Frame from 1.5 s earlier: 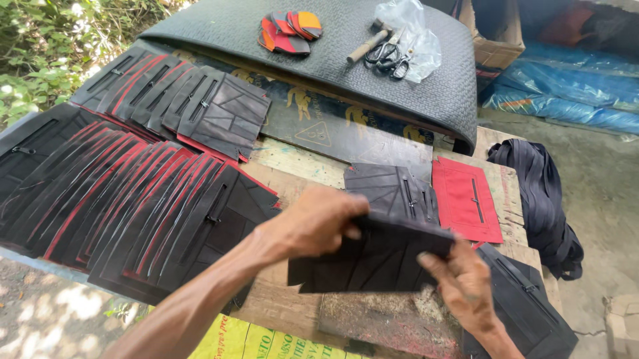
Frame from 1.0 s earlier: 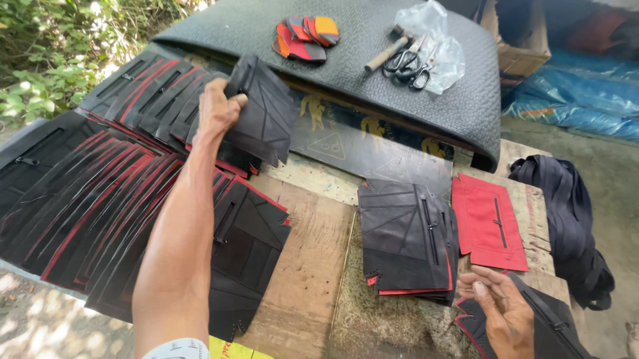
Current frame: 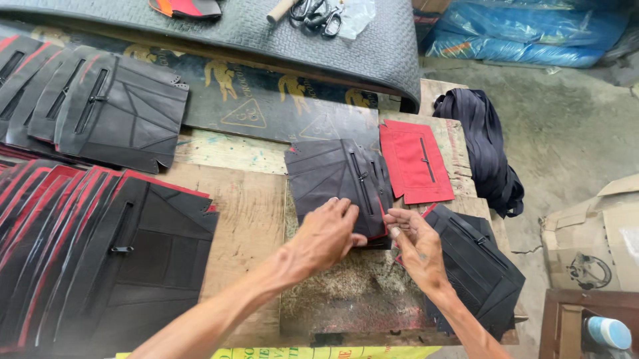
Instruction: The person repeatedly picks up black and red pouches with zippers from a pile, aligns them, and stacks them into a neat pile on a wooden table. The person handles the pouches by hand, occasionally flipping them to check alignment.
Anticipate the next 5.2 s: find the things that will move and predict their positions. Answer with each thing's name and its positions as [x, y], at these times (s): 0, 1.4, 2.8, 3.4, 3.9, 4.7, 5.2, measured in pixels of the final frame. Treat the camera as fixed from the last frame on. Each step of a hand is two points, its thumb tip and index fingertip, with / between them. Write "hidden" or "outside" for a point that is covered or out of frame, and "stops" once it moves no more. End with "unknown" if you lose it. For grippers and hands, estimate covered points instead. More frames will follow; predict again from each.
thick stack of black and red zippered pouches: [337, 191] [353, 201] [349, 204] [350, 206] [352, 206] [347, 200] [349, 199]
left hand: [357, 235]/[347, 209] [319, 199]/[325, 181] [357, 231]/[353, 207] [329, 205]/[331, 190] [337, 214]/[340, 201] [338, 216]/[339, 205] [345, 220]/[342, 214]
right hand: [394, 229]/[391, 213] [387, 231]/[389, 212] [396, 229]/[395, 210] [390, 233]/[390, 213] [390, 230]/[387, 212] [395, 225]/[393, 207] [400, 213]/[397, 193]

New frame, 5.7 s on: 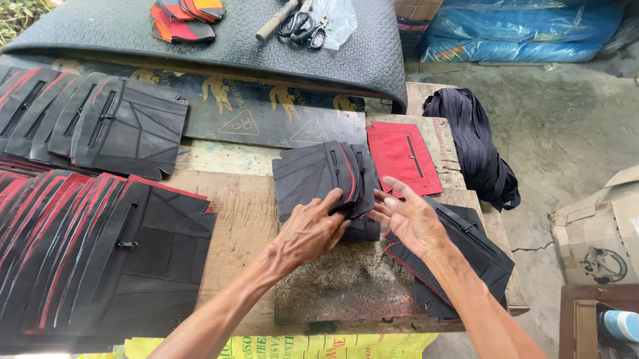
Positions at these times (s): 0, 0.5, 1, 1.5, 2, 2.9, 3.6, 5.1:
thick stack of black and red zippered pouches: [326, 185] [327, 182] [327, 181] [328, 182] [326, 182] [326, 182] [331, 187] [310, 210]
left hand: [343, 227]/[332, 223] [315, 196]/[326, 181] [339, 224]/[334, 205] [329, 212]/[330, 203] [329, 211]/[331, 201] [325, 208]/[329, 195] [334, 225]/[330, 221] [294, 222]/[282, 181]
right hand: [391, 201]/[384, 180] [389, 213]/[389, 196] [393, 191]/[383, 168] [379, 206]/[386, 188] [381, 196]/[380, 177] [383, 179]/[381, 162] [387, 177]/[383, 179] [338, 236]/[333, 177]

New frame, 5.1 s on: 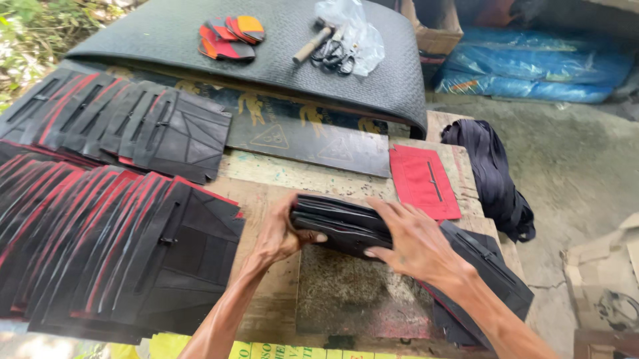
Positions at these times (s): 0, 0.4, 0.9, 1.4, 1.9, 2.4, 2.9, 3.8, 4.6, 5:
thick stack of black and red zippered pouches: [341, 225] [368, 228] [322, 136] [228, 126] [248, 133] stops
black zippered pouch panels with red lining: [479, 279] [479, 279] [479, 279] [479, 279] [483, 285] [489, 283] [467, 283] [371, 235] [240, 123] [277, 138]
left hand: [326, 235]/[316, 195] [338, 234]/[351, 193] [315, 153]/[300, 121] [216, 132]/[186, 119] [330, 237]/[328, 231] [438, 293]/[432, 265] [417, 260]/[416, 228] [329, 222]/[323, 199] [236, 147]/[208, 135] [349, 217]/[349, 193]
right hand: [369, 253]/[370, 195] [394, 253]/[393, 215] [437, 232]/[457, 192] [479, 273]/[498, 242] [494, 279]/[510, 255] [486, 282]/[507, 254] [483, 270]/[479, 238] [396, 313]/[392, 303] [493, 287]/[518, 265] [496, 291]/[528, 270]

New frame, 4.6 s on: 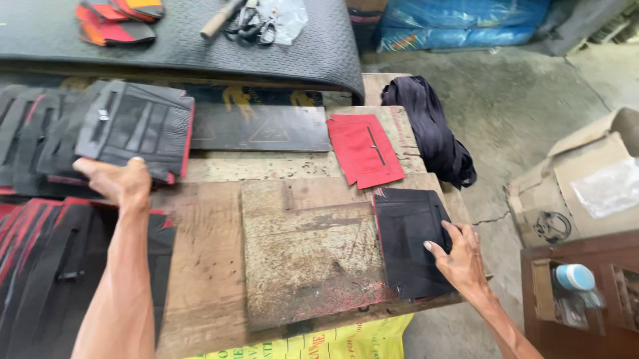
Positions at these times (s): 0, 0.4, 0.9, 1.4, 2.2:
black zippered pouch panels with red lining: [138, 130] [179, 141] stops
stack of black zippered pouches: [414, 242] [414, 242] [428, 249] [369, 229] [347, 231]
left hand: [139, 158]/[98, 151] [279, 211]/[276, 186] [401, 267]/[386, 232] [358, 225]/[351, 208] [335, 217]/[337, 205]
right hand: [431, 246]/[449, 222] [435, 249]/[460, 224] [442, 253]/[444, 240] [370, 251]/[391, 198] [359, 229]/[356, 199]

